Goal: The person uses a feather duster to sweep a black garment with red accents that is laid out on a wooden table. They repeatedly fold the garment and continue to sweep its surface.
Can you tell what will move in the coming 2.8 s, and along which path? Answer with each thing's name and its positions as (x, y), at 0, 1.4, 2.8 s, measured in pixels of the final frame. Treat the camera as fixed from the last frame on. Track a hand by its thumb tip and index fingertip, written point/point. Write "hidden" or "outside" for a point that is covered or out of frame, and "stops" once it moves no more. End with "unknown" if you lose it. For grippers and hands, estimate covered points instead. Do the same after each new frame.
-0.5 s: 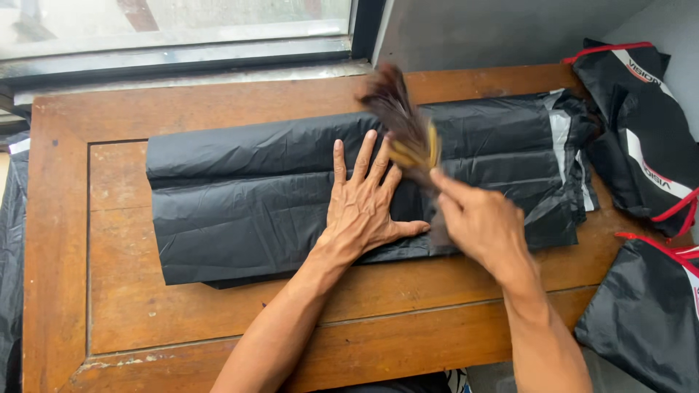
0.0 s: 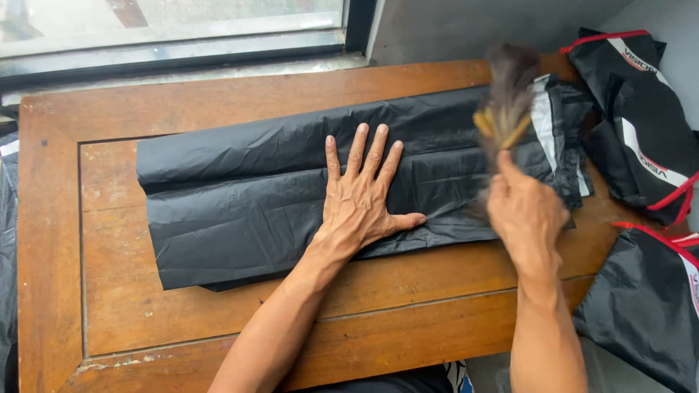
brown feather duster: (503, 126) (541, 170) (512, 156)
right hand: (487, 182)/(486, 154) (546, 229)/(544, 204) (517, 211)/(517, 182)

